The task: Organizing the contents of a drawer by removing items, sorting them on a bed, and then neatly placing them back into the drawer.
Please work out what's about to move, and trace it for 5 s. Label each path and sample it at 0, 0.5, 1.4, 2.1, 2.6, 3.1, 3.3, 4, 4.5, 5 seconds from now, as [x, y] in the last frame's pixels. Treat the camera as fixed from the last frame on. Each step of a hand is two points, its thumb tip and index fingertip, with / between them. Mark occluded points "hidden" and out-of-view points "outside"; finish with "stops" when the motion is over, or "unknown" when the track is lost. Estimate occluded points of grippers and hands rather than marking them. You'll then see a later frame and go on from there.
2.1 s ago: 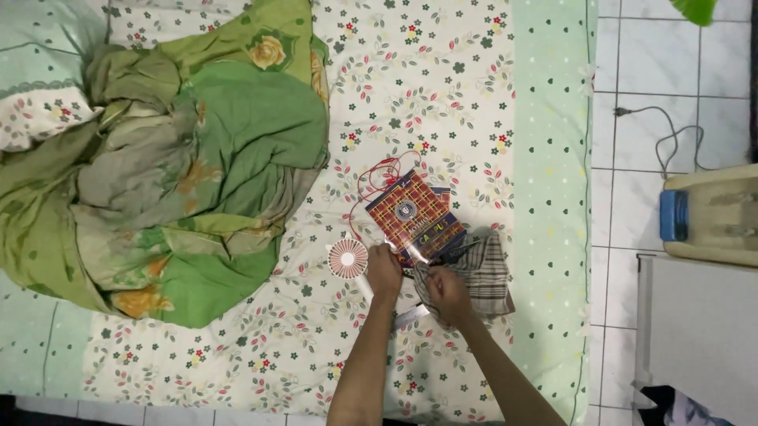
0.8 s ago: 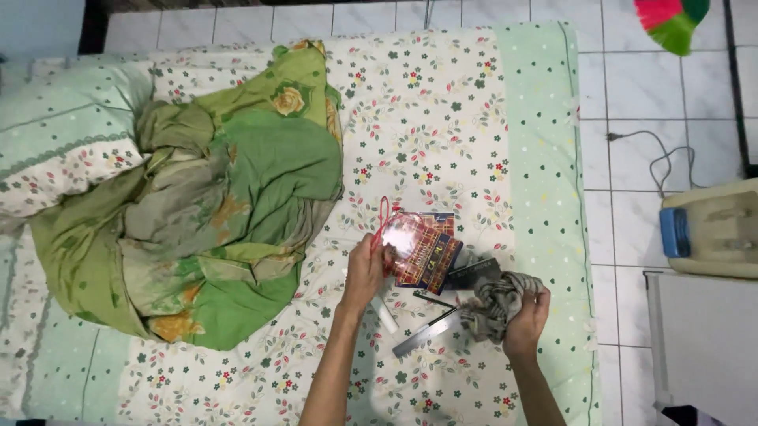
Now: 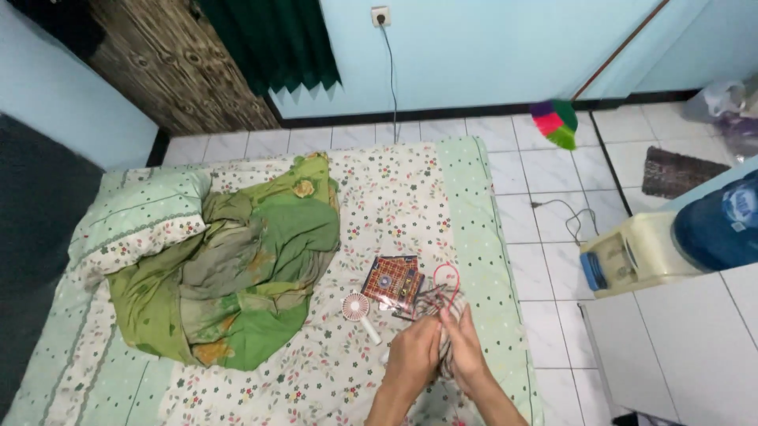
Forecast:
striped checked cloth: [441, 315] [485, 332] [451, 341] [469, 366] [466, 351] [467, 351] [466, 333] [453, 352] [452, 365] [455, 373]
red cable: [444, 291] [462, 316] [470, 310] [462, 315] [460, 315] [455, 312] [467, 316] [441, 317] [446, 298] [333, 268]
left hand: [439, 327]/[437, 340] [450, 341]/[451, 358] [466, 351]/[460, 347] [452, 338]/[458, 345] [440, 333]/[447, 337] [463, 347]/[459, 355] [460, 348]/[454, 363] [441, 327]/[441, 341] [446, 314]/[446, 343] [331, 287]/[342, 321]
right hand: [443, 309]/[453, 291] [479, 290]/[478, 282] [463, 311]/[453, 308] [476, 328]/[456, 310] [480, 330]/[491, 314] [458, 321]/[452, 314] [460, 314]/[462, 303] [457, 327]/[464, 312] [430, 373]/[430, 340] [448, 378]/[445, 362]

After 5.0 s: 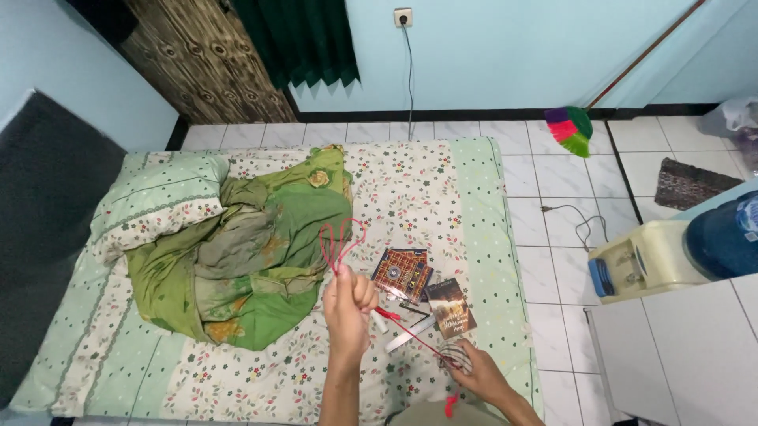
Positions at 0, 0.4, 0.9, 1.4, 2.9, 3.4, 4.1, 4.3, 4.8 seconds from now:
striped checked cloth: [457, 359] [458, 355] [454, 335] [413, 313] stops
red cable: [343, 253] [358, 241] [420, 256] [392, 251] [446, 346] [412, 319] [580, 404] outside outside
left hand: [343, 268]/[351, 301] [359, 259]/[362, 295] [409, 271]/[411, 293] [390, 263]/[400, 284] [433, 320]/[435, 349] [394, 282]/[400, 303] [585, 402]/[582, 400] outside outside
right hand: [449, 369]/[446, 355] [446, 361]/[448, 348] [445, 314]/[460, 302] [443, 333]/[436, 353] [447, 333]/[429, 308] [446, 373]/[452, 381] [599, 411]/[578, 395] outside outside

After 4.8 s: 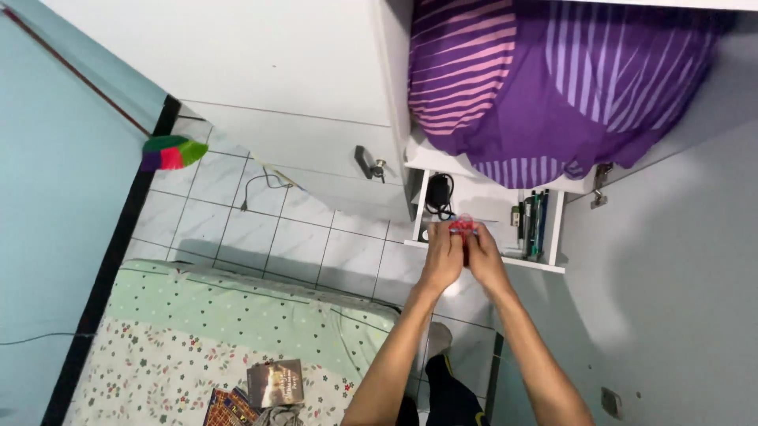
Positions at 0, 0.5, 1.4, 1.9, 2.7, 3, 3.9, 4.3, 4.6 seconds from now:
striped checked cloth: [280, 418] [280, 418] [280, 418] [280, 418] outside outside [291, 355] [301, 350] [295, 358]
red cable: [462, 226] [462, 198] [472, 197] stops
left hand: [458, 229]/[459, 223] [451, 207]/[449, 190] [452, 228]/[451, 206] [320, 359]/[324, 355] outside outside outside [296, 416]/[284, 419] [297, 413]/[295, 412]
right hand: [469, 230]/[458, 226] [470, 191]/[467, 200] [473, 215]/[465, 202] [330, 336]/[329, 335] [295, 420]/[271, 411] [276, 422]/[272, 419] [293, 377]/[282, 358] [299, 365]/[300, 352] [289, 366]/[288, 349]

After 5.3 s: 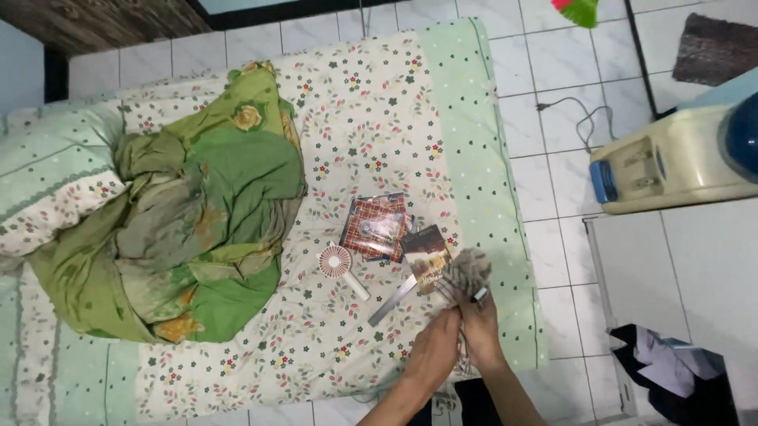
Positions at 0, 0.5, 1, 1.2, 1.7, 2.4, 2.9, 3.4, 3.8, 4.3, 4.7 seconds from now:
striped checked cloth: [467, 277] [741, 413] outside outside outside outside outside outside outside outside outside
pair of dark pens: [471, 301] [533, 360] outside [688, 424] [598, 373] outside outside outside outside outside outside
left hand: [448, 334]/[459, 316] [524, 395]/[540, 372] outside outside [565, 414]/[560, 416] outside outside outside outside outside outside
right hand: [458, 290]/[464, 280] [740, 345]/[670, 304] outside/[699, 388] outside/[651, 391] outside/[600, 371] outside/[648, 399] outside outside outside outside outside

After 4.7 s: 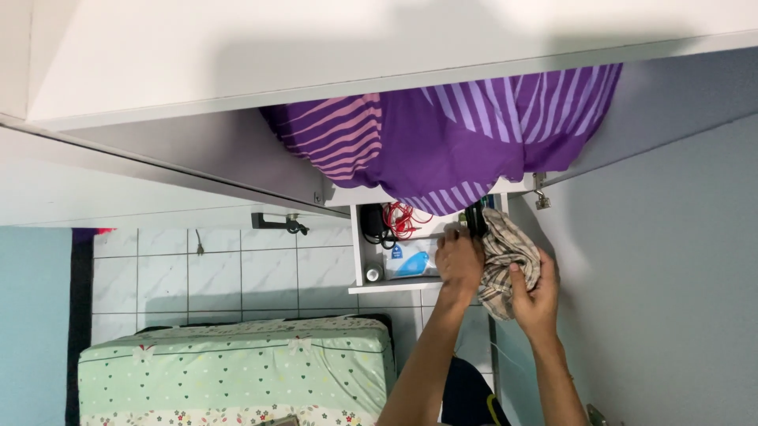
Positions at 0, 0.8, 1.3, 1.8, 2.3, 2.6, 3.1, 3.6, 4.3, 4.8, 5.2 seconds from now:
striped checked cloth: [507, 260] [361, 318] outside [295, 416] outside outside outside outside outside outside outside
pair of dark pens: [471, 220] [475, 238] hidden hidden hidden hidden hidden hidden hidden hidden hidden
dark paperback novel: [277, 422] [277, 422] [277, 422] outside outside outside outside outside outside outside outside
left hand: [478, 239]/[467, 234] [340, 344]/[350, 342] outside outside/[312, 424] outside outside outside outside outside outside outside
right hand: [513, 265]/[528, 247] [365, 317]/[370, 311] outside/[306, 419] [287, 416]/[293, 399] outside outside outside outside outside outside outside

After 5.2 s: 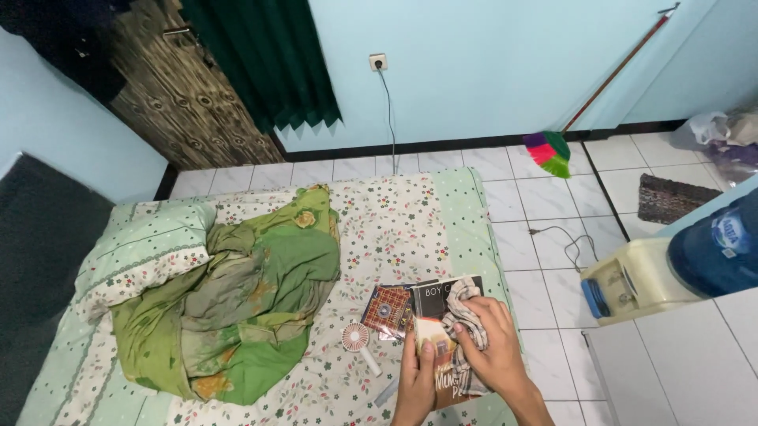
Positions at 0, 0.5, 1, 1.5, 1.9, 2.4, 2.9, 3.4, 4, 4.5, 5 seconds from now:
striped checked cloth: [463, 317] [471, 322] [469, 327] [472, 323] [476, 324] [474, 320] [471, 319] [462, 320] [479, 313] [469, 314] [467, 304]
left hand: [429, 342]/[437, 329] [430, 343]/[427, 320] [429, 342]/[425, 321] [433, 342]/[421, 324] [438, 342]/[420, 329] [436, 340]/[419, 326] [441, 338]/[447, 328] [434, 338]/[427, 320] [436, 336]/[438, 316] [431, 336]/[419, 318] [435, 339]/[417, 323]
right hand: [457, 326]/[460, 301] [466, 322]/[473, 300] [465, 324]/[471, 301] [466, 325]/[474, 300] [472, 326]/[480, 302] [471, 323]/[478, 298] [465, 329]/[471, 306] [459, 327]/[464, 305] [475, 310]/[485, 290] [465, 315]/[474, 294] [459, 309]/[465, 292]

